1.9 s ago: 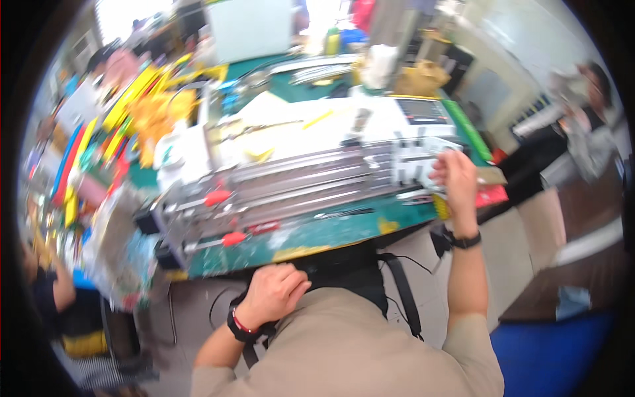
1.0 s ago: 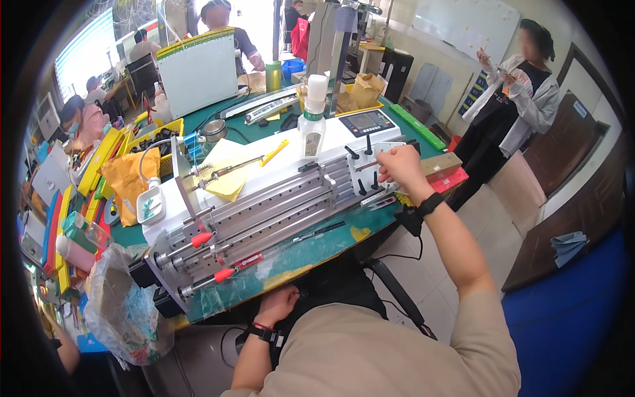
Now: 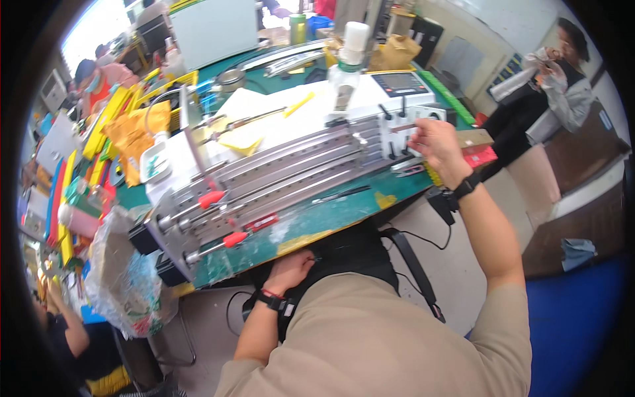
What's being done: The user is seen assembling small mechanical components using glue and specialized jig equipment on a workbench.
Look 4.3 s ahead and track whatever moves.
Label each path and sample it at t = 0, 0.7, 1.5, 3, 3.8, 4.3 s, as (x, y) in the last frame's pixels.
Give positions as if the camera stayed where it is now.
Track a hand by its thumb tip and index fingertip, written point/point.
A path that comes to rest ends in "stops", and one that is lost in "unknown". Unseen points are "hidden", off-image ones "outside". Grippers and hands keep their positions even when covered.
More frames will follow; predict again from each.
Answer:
right hand: (415, 119)/(418, 125) (416, 117)/(430, 125) (400, 267)/(405, 261) (391, 268)/(397, 263) (506, 306)/(504, 302) (544, 329)/(540, 330)

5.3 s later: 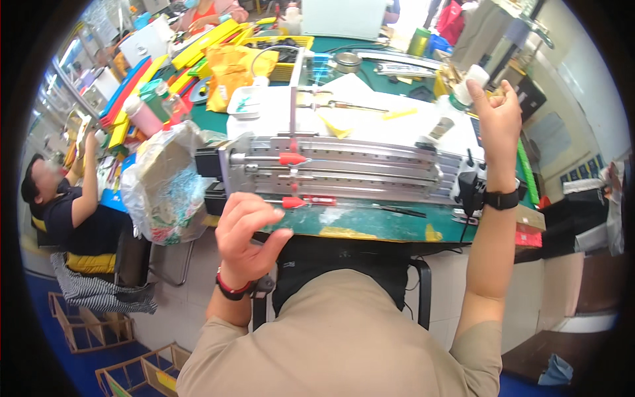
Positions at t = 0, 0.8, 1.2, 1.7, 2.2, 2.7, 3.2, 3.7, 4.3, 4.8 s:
small white glue squeeze bottle: (471, 83) (365, 136) (344, 128) (350, 125) (374, 172) (349, 181) (341, 182) (345, 186) (349, 188) (367, 184)
left hand: (290, 229)/(279, 215) (297, 186)/(293, 181) (313, 199)/(310, 192) (308, 199)/(305, 194) (303, 223)/(282, 194) (297, 214)/(295, 212) (295, 230)/(292, 230) (302, 226)/(298, 226) (324, 236)/(323, 229) (325, 232)/(327, 226)
right hand: (466, 82)/(498, 85) (344, 131)/(348, 119) (317, 127)/(324, 115) (323, 123)/(329, 112) (348, 170)/(355, 155) (323, 183)/(334, 167) (314, 185)/(327, 166) (316, 191)/(331, 170) (318, 191)/(333, 171) (347, 190)/(364, 170)

